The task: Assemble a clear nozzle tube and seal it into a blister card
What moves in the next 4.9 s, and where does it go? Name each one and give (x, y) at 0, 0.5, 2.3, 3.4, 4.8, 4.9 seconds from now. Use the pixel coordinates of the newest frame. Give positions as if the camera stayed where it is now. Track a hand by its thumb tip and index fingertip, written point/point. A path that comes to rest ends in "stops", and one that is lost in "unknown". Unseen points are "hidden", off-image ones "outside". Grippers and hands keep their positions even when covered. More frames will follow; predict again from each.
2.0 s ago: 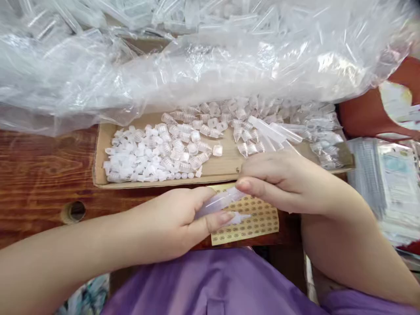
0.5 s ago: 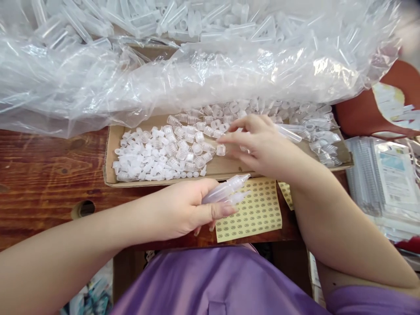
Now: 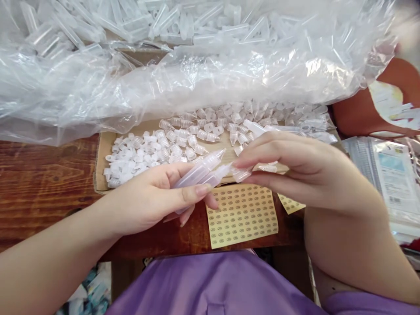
bunch of translucent nozzle tubes: (200, 174) (198, 174) (218, 193) outside outside outside
clear ribbed nozzle cap: (240, 172) (262, 162) (259, 191) hidden hidden hidden
printed card in clear sleeve: (396, 179) (396, 179) (396, 179) (396, 179) outside outside
left hand: (217, 189)/(215, 205) (215, 193)/(208, 205) (236, 209)/(222, 208) unknown
right hand: (250, 178)/(238, 179) (259, 167)/(243, 172) (243, 193)/(254, 203) outside outside outside

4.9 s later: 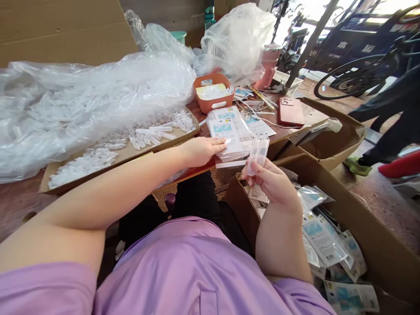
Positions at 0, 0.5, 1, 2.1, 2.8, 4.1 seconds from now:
bunch of translucent nozzle tubes: (257, 153) (208, 163) hidden (118, 218) hidden hidden
printed card in clear sleeve: (227, 129) (190, 160) (108, 172) (115, 191) (111, 189) (127, 176)
white adhesive backing strip: (230, 164) (180, 209) (120, 211) (106, 236) (106, 224) (122, 220)
left hand: (214, 153)/(226, 147) (172, 188)/(186, 180) (108, 185)/(118, 170) (105, 200)/(121, 192) (103, 195)/(123, 184) (118, 201)/(130, 194)
right hand: (251, 160)/(249, 168) (200, 173)/(200, 169) unknown

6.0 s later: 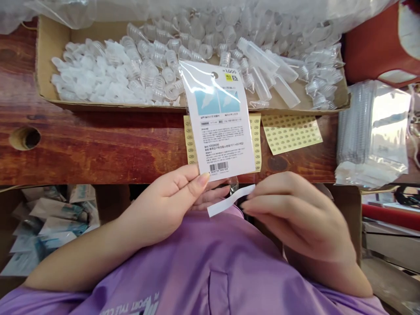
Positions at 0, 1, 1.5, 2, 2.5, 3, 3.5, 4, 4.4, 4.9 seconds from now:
printed card in clear sleeve: (219, 122) (211, 122) (205, 122) (205, 126) (220, 137) (226, 145) (225, 142) (231, 146) stops
white adhesive backing strip: (230, 201) (272, 196) (347, 95) hidden hidden hidden hidden hidden hidden hidden
left hand: (214, 175)/(231, 166) (199, 172)/(213, 166) (200, 170)/(207, 165) (205, 170)/(207, 169) (209, 181)/(215, 167) (214, 192)/(227, 171) (212, 188)/(224, 170) (214, 191)/(233, 179) (209, 196)/(223, 182) (221, 196)/(237, 186)
right hand: (254, 206)/(243, 209) (296, 191)/(304, 199) (371, 65)/(386, 70) outside unknown

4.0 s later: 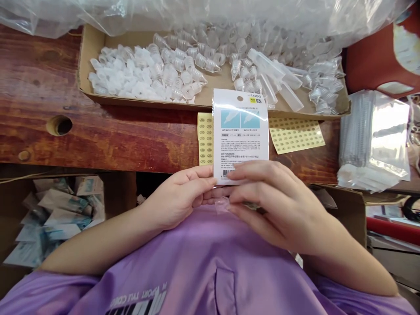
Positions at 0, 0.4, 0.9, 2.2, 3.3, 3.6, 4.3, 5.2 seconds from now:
printed card in clear sleeve: (241, 137) (240, 140) (240, 139) (237, 135) (237, 135) (238, 142) (241, 144) (255, 174)
left hand: (223, 179)/(241, 168) (218, 184)/(231, 173) (230, 182)/(244, 176) (227, 182)/(244, 173) (229, 178)/(241, 170) (224, 177)/(238, 166) (233, 188)/(247, 171) (226, 215)/(242, 200)
right hand: (233, 199)/(230, 198) (227, 169)/(228, 175) (225, 167)/(227, 173) (223, 163)/(228, 172) (221, 156)/(229, 161) unknown

